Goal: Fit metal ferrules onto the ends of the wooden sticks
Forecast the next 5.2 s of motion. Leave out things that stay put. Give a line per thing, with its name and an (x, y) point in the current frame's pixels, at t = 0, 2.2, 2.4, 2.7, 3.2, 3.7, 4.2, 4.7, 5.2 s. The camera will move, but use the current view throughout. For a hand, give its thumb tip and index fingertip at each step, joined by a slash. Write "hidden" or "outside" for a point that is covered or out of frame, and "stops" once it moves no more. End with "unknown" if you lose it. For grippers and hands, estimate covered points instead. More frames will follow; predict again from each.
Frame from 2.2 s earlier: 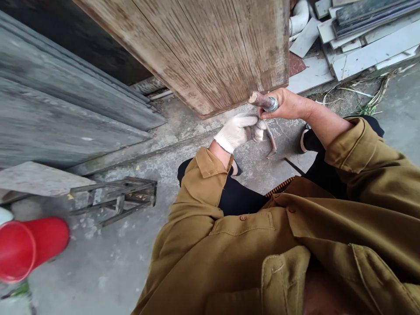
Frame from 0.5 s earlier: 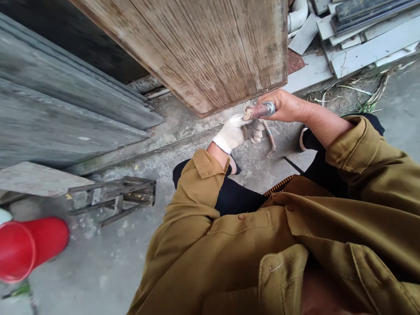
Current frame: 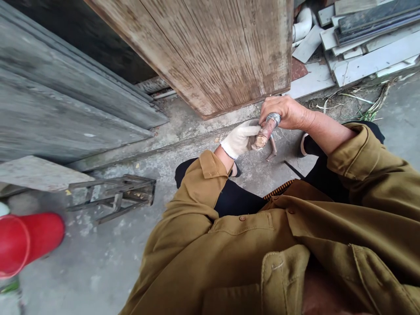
straight wooden stick wrapped with wire: (274, 119) (274, 114) (274, 113) (273, 113) (272, 117) (273, 117) (276, 114) (270, 115) (275, 109)
coil of thin metal wire: (256, 131) (257, 133) (256, 130) (253, 125) (252, 126) (254, 124) (255, 129) (254, 126) (250, 118)
left hand: (267, 121)/(266, 127) (265, 126)/(263, 132) (263, 123)/(261, 128) (263, 128)/(260, 128) (260, 131)/(261, 125) (255, 131)/(257, 130) (265, 130)/(262, 136) (263, 126)/(258, 126) (264, 112)/(261, 118)
right hand: (259, 125)/(262, 125) (259, 130)/(260, 122) (259, 128)/(256, 119) (259, 126)/(264, 120) (262, 130)/(267, 124) (257, 133)/(265, 123) (261, 131)/(268, 122) (262, 122)/(263, 117) (256, 118)/(263, 113)

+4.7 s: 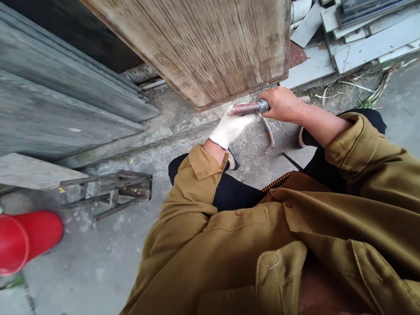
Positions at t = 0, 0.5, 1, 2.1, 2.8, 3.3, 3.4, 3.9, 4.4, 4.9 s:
straight wooden stick wrapped with wire: (267, 105) (272, 98) (269, 102) (271, 105) (266, 101) (269, 96) (269, 97) (271, 105) (273, 104) (270, 111)
coil of thin metal wire: (250, 116) (246, 108) (246, 108) (254, 126) (251, 112) (254, 122) (254, 123) (254, 127) (253, 126) (250, 115)
left hand: (259, 116)/(255, 116) (260, 101)/(257, 108) (260, 113)/(254, 111) (262, 113)/(260, 124) (255, 115)/(253, 116) (257, 109)/(259, 120) (257, 107)/(261, 121) (258, 115)/(259, 123) (262, 123)/(260, 127) (255, 113)/(249, 116)
right hand: (258, 113)/(259, 107) (252, 108)/(260, 102) (253, 111)/(260, 106) (251, 124)/(260, 114) (257, 113)/(262, 107) (252, 111)/(261, 103) (254, 113)/(259, 105) (257, 124)/(264, 115) (255, 127)/(264, 115) (247, 112)/(262, 109)

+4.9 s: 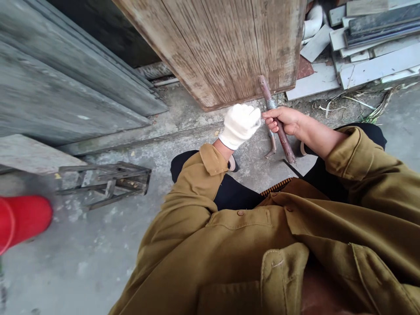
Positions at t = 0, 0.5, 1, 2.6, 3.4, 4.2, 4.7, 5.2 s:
straight wooden stick wrapped with wire: (276, 118) (277, 111) (280, 104) (284, 125) hidden (277, 125) (285, 155) (278, 118)
coil of thin metal wire: (257, 120) (257, 123) (258, 122) (255, 141) (267, 154) (257, 140) (255, 142) (260, 146)
left hand: (261, 119)/(255, 121) (266, 120)/(264, 126) (269, 121)/(264, 127) (260, 139)/(262, 143) (271, 158)/(269, 160) (261, 131)/(264, 139) (260, 144)/(262, 144) unknown
right hand: (254, 117)/(268, 115) (261, 127)/(272, 115) (258, 120)/(272, 114) (267, 120)/(272, 120) unknown

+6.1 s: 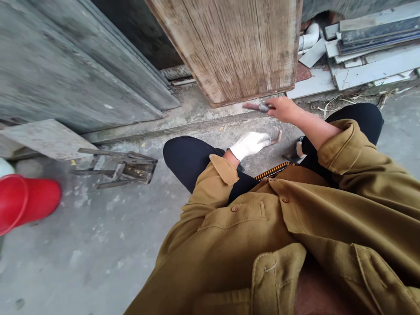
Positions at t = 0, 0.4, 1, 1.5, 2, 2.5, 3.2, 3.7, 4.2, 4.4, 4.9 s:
straight wooden stick wrapped with wire: (270, 108) (274, 130) (276, 126) (281, 86) (272, 141) (273, 105) (279, 76) (274, 142) (273, 98) (275, 107) (267, 112)
coil of thin metal wire: (264, 140) (250, 127) (261, 139) (260, 136) (243, 126) (261, 140) (258, 134) (243, 126) (262, 141) (258, 141) (248, 126)
short bent wooden stick: (278, 138) (259, 147) (272, 141) (272, 140) (269, 144) (266, 148) (265, 143) (260, 151) (255, 157) (253, 156) (251, 156)
left hand: (268, 142)/(267, 146) (258, 125)/(257, 129) (266, 141)/(265, 145) (269, 135)/(266, 139) (250, 125)/(249, 129) (267, 141)/(264, 144) (269, 133)/(265, 137) (250, 125)/(250, 130) (270, 139)/(267, 142) (264, 144)/(263, 145) (255, 125)/(255, 130)
right hand: (266, 113)/(265, 112) (271, 138)/(270, 139) (277, 130)/(277, 130) (275, 87)/(275, 93) (275, 147)/(274, 148) (271, 110)/(270, 108) (273, 83)/(271, 89) (277, 142)/(278, 142) (269, 101)/(273, 106) (273, 111)/(275, 111) (266, 120)/(268, 123)

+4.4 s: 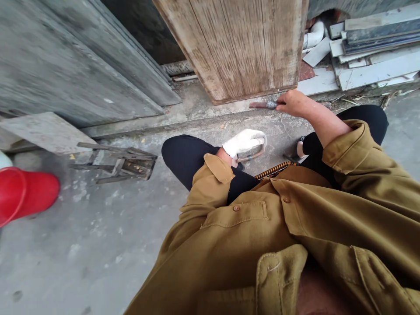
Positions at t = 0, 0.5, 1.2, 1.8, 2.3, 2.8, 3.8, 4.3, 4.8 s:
straight wooden stick wrapped with wire: (277, 106) (269, 110) (273, 119) (281, 134) (284, 124) (275, 91) (279, 94) (273, 106) (280, 123)
coil of thin metal wire: (259, 140) (250, 125) (252, 130) (254, 127) (260, 134) (261, 132) (262, 138) (251, 126) (257, 133)
short bent wooden stick: (255, 155) (254, 155) (260, 152) (265, 154) (264, 148) (271, 149) (276, 159) (273, 153) (273, 157)
left hand: (266, 142)/(264, 144) (257, 123)/(257, 128) (264, 127)/(260, 132) (264, 127)/(262, 131) (265, 135)/(264, 137) (271, 130)/(267, 134) (265, 140)/(265, 142) (259, 122)/(257, 129) (265, 136)/(262, 138)
right hand: (275, 110)/(278, 110) (268, 118)/(270, 122) (270, 126)/(277, 129) (281, 140)/(282, 142) (282, 129)/(286, 129) (263, 92)/(267, 101) (272, 97)/(277, 102) (264, 121)/(270, 125) (274, 128)/(280, 128)

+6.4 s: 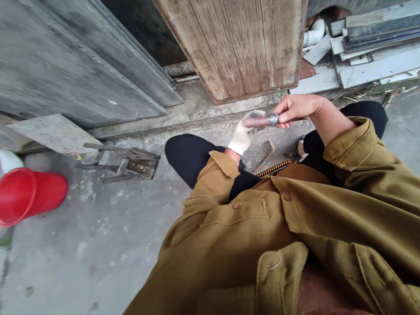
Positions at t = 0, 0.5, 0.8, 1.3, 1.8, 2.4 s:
straight wooden stick wrapped with wire: (279, 119) (281, 92) (284, 91) (286, 120) (278, 103) (280, 133)
coil of thin metal wire: (257, 121) (265, 134) (261, 131) (263, 126) (262, 129) (262, 132)
short bent wooden stick: (267, 156) (266, 156) (257, 153) (255, 154) (256, 153) (259, 159)
left hand: (260, 119)/(261, 120) (267, 138)/(270, 133) (268, 132)/(270, 131) (266, 127)/(268, 124) (265, 128)/(269, 130) (270, 134)/(269, 134)
right hand: (271, 124)/(280, 126) (270, 93)/(280, 102) (281, 97)/(284, 98) (283, 130)/(286, 131) (268, 105)/(276, 110) (281, 142)/(281, 141)

